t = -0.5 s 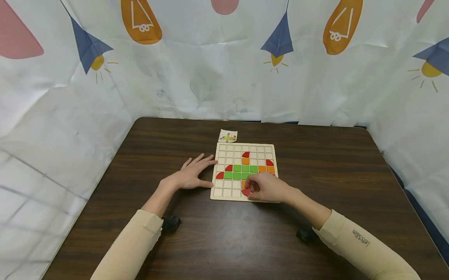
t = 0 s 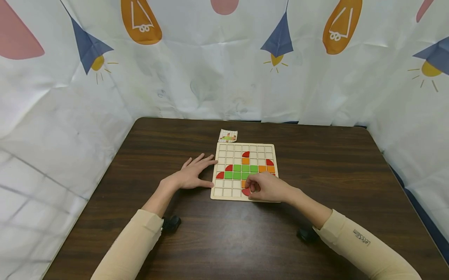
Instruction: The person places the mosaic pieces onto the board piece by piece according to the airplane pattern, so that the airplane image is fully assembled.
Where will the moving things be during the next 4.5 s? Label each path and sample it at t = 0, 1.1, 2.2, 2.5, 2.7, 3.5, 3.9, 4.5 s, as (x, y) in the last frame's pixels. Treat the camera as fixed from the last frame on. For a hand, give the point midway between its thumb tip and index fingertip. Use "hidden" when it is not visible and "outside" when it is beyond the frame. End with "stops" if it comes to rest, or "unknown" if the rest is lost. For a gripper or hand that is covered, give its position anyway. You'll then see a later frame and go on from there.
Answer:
right hand: (242, 196) (263, 184) (291, 155) stops

